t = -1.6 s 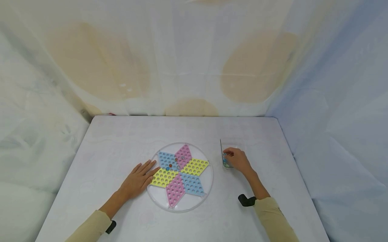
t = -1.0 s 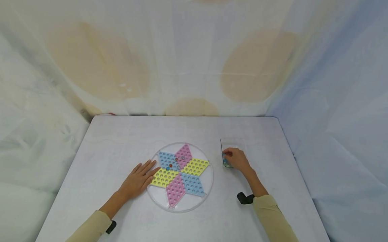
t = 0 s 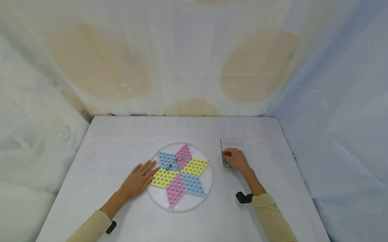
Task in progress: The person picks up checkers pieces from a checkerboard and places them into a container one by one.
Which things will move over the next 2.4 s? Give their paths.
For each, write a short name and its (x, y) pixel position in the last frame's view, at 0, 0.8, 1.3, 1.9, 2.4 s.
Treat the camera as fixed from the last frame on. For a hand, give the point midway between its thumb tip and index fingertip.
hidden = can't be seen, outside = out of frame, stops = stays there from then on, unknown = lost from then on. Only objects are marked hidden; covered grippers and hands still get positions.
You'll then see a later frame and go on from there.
right hand: (227, 155) (227, 155) (226, 148) (211, 149) (200, 153)

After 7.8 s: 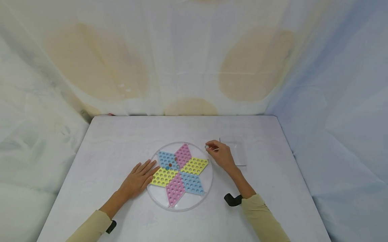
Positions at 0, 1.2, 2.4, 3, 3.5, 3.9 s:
clear greenish glass marble: hidden (224, 148) (226, 156) (226, 157) hidden hidden

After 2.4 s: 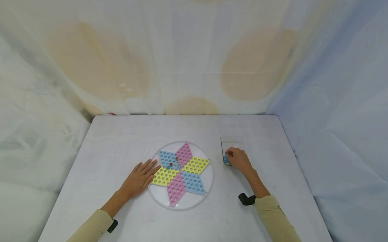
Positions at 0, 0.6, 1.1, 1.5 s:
right hand: (230, 156) (230, 156) (231, 155) (226, 149)

